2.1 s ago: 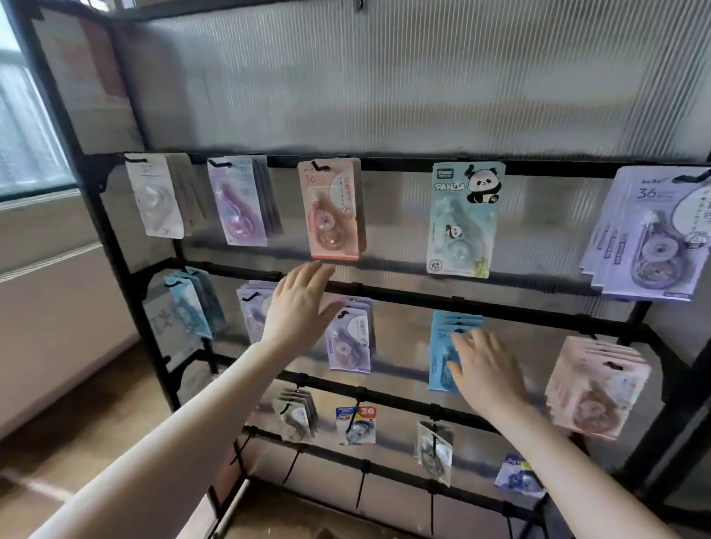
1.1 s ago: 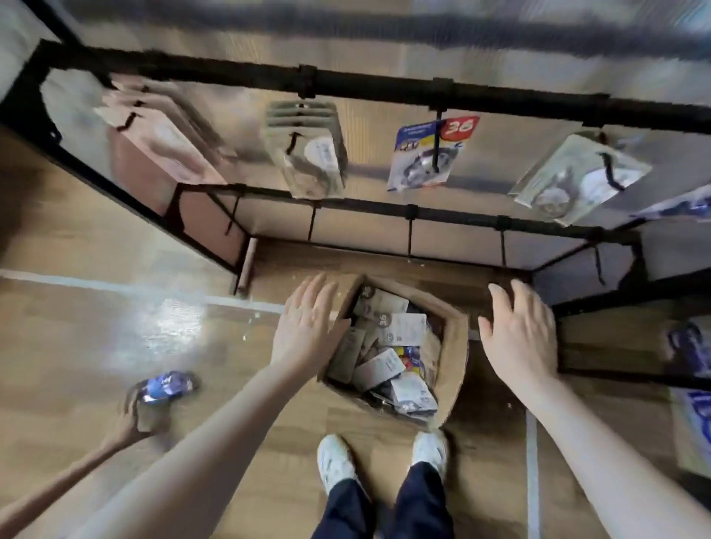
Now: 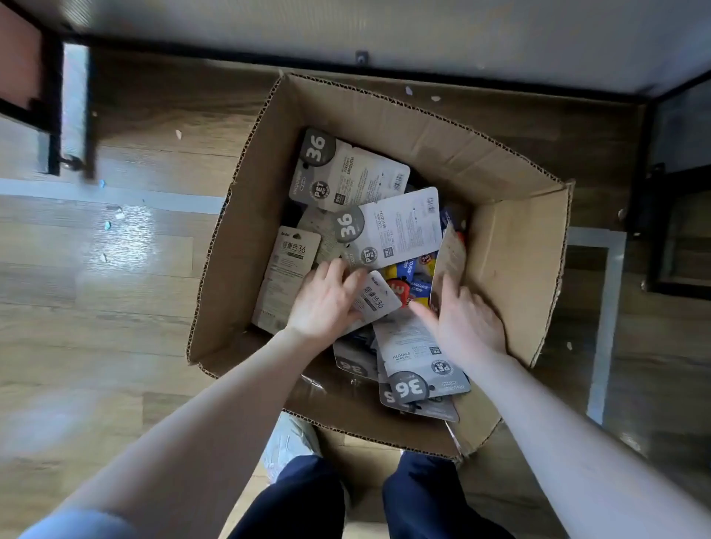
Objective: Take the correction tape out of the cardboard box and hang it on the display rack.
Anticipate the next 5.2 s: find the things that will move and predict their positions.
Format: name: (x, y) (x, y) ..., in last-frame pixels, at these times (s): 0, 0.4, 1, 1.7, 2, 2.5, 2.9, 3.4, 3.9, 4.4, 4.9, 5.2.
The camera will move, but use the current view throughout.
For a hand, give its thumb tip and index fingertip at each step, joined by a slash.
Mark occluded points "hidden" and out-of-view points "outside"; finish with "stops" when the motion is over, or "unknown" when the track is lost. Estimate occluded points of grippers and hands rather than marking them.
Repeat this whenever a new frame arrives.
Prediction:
beige correction tape pack: (370, 300) (362, 300) (304, 249) hidden hidden hidden hidden hidden hidden hidden hidden hidden
blue-yellow pack with grey correction tape: (449, 262) (459, 253) (550, 291) hidden hidden hidden hidden hidden hidden hidden hidden hidden
left hand: (359, 309)/(361, 264) (355, 297)/(355, 275) (263, 252)/(306, 216) unknown
right hand: (411, 298)/(449, 270) (461, 292)/(465, 287) (644, 285)/(651, 302) unknown

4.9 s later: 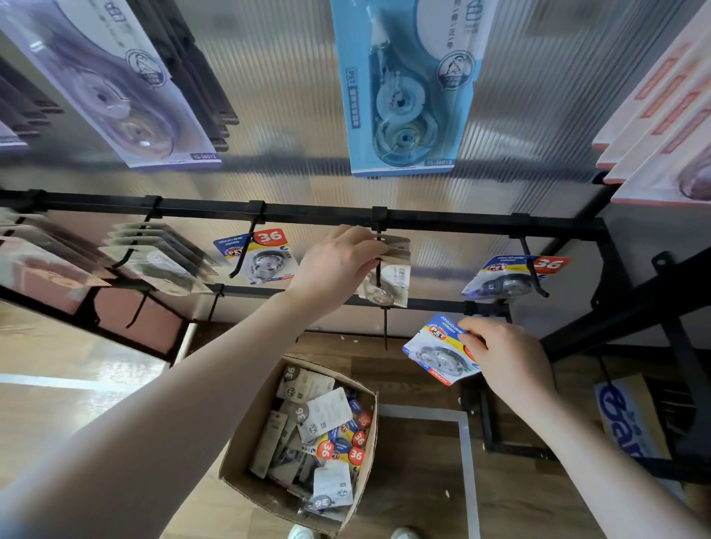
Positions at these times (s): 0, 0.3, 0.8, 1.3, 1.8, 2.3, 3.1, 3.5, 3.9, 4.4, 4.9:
beige correction tape pack: (386, 282) (397, 274) stops
blue-yellow pack with grey correction tape: (442, 349) (408, 352) (290, 342) (244, 299) (246, 302) (256, 275) stops
blue-yellow pack with blue correction tape: (324, 415) (324, 415) (324, 415) (324, 415) (324, 415) (324, 415) (324, 415) (324, 415) (324, 415) (323, 416) (315, 431)
left hand: (369, 261)/(379, 249) (303, 297)/(307, 276) (162, 336)/(161, 309) (146, 334)/(148, 318) (155, 333)/(159, 318) (156, 347)/(156, 323) (157, 362)/(156, 332) (217, 414)/(213, 385) (288, 415)/(288, 387) (279, 409)/(290, 398) (272, 420)/(287, 404)
right hand: (458, 332)/(459, 317) (415, 334)/(419, 325) (290, 319)/(297, 310) (243, 282)/(246, 279) (230, 272)/(242, 265) (239, 252)/(250, 245) (283, 287)/(291, 258) (330, 384)/(337, 362) (341, 397)/(341, 383) (346, 412)/(334, 390) (336, 431)/(317, 404)

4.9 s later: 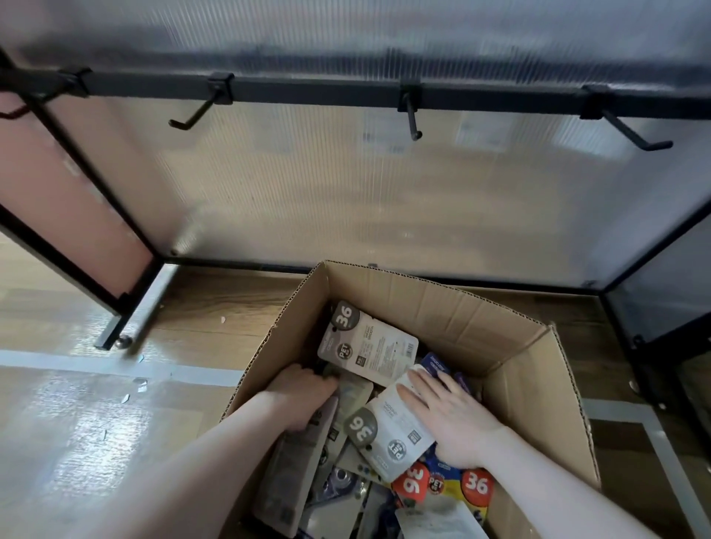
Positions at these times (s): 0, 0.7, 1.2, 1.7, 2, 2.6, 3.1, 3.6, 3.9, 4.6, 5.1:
beige correction tape pack: (295, 465) (301, 474) (330, 450) (326, 359) (366, 296) (422, 49) hidden hidden hidden hidden outside
blue-yellow pack with blue correction tape: (394, 428) (436, 399) (459, 366) (516, 341) (543, 305) outside hidden hidden hidden hidden hidden
left hand: (303, 406)/(330, 380) (327, 430)/(338, 409) (330, 382)/(341, 395) (331, 317)/(329, 318) (359, 235)/(356, 231) outside unknown
right hand: (437, 428)/(395, 374) (421, 435)/(383, 409) (454, 338)/(455, 322) (505, 291)/(507, 270) (517, 246)/(519, 228) outside outside unknown

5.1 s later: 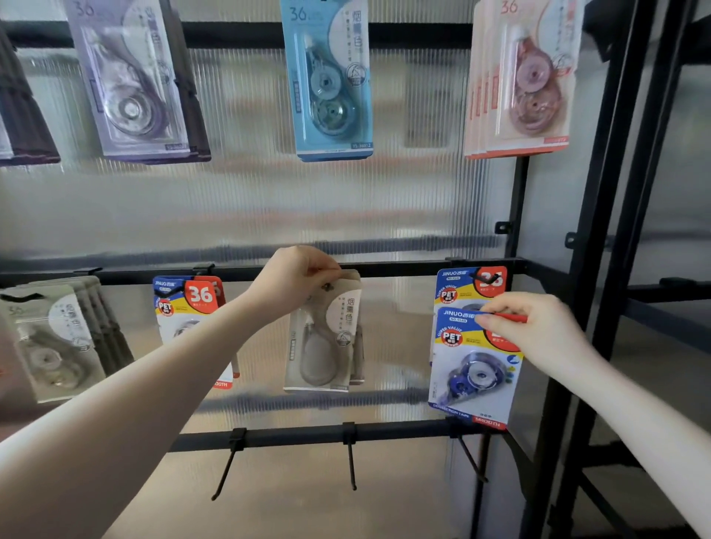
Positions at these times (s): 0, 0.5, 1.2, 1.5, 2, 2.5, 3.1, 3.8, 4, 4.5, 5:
beige correction tape pack: (323, 336) (330, 330) (331, 329) (330, 329) (333, 322) stops
blue-yellow pack with blue correction tape: (477, 368) (505, 321) (488, 320) (479, 328) (473, 330) (462, 339) stops
left hand: (338, 270)/(344, 272) (334, 264)/(340, 265) (319, 268)/(324, 266) (317, 272)/(323, 268) (292, 317)/(286, 291) (222, 505)/(222, 466) outside outside outside outside outside
right hand: (475, 319)/(477, 319) (499, 261)/(498, 264) (499, 266)/(487, 269) (499, 270)/(474, 270) (495, 306)/(504, 267) (399, 466)/(406, 425) outside outside outside outside outside

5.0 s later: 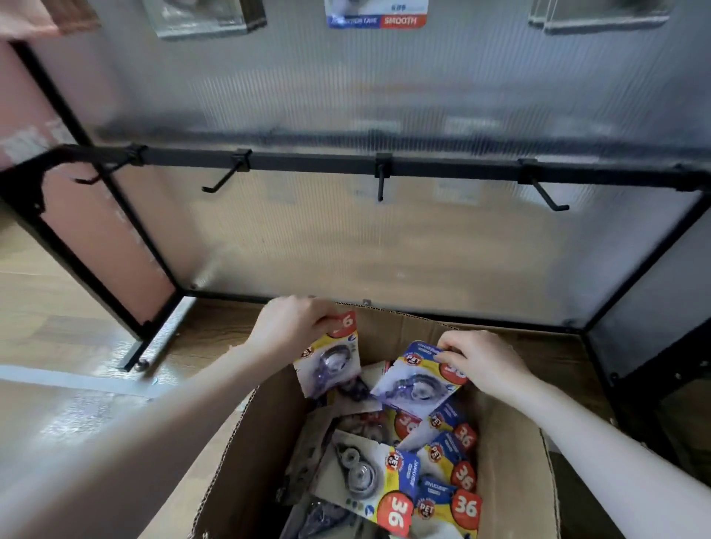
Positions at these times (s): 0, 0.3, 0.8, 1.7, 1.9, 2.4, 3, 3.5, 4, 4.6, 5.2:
blue-yellow pack with blue correction tape: (328, 356) (314, 322) (328, 242) outside outside (652, 12) (643, 22) (612, 50) (574, 88) (556, 110) outside
blue-yellow pack with blue correction tape: (420, 380) (449, 347) (528, 265) outside outside outside outside outside outside outside outside
left hand: (347, 316)/(340, 310) (311, 291)/(323, 288) (335, 194)/(349, 189) outside outside outside outside outside outside outside outside
right hand: (432, 350)/(441, 358) (459, 306)/(464, 314) (531, 210)/(543, 220) outside outside outside outside outside outside outside outside

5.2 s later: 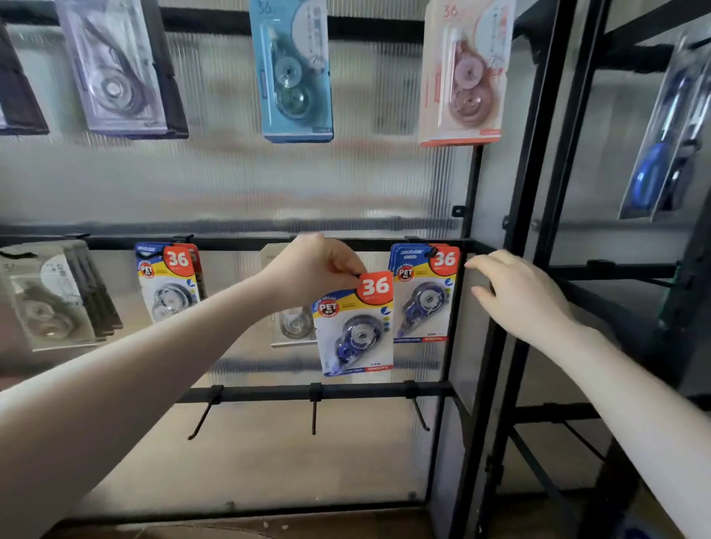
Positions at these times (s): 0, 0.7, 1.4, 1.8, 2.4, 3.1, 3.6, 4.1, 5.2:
blue-yellow pack with blue correction tape: (354, 326) (419, 292) (421, 300) (412, 298) (424, 296) (424, 296) (424, 296) hidden hidden
left hand: (361, 283)/(366, 279) (437, 251)/(438, 245) (440, 244)/(439, 246) (431, 241)/(437, 243) (381, 270)/(385, 251) (143, 389)/(149, 367) outside/(103, 513) outside outside
right hand: (476, 280)/(465, 257) (529, 311)/(514, 291) (524, 318)/(514, 298) (518, 321)/(506, 299) (500, 328)/(491, 307) (333, 397)/(334, 375) (244, 515)/(251, 482) outside outside

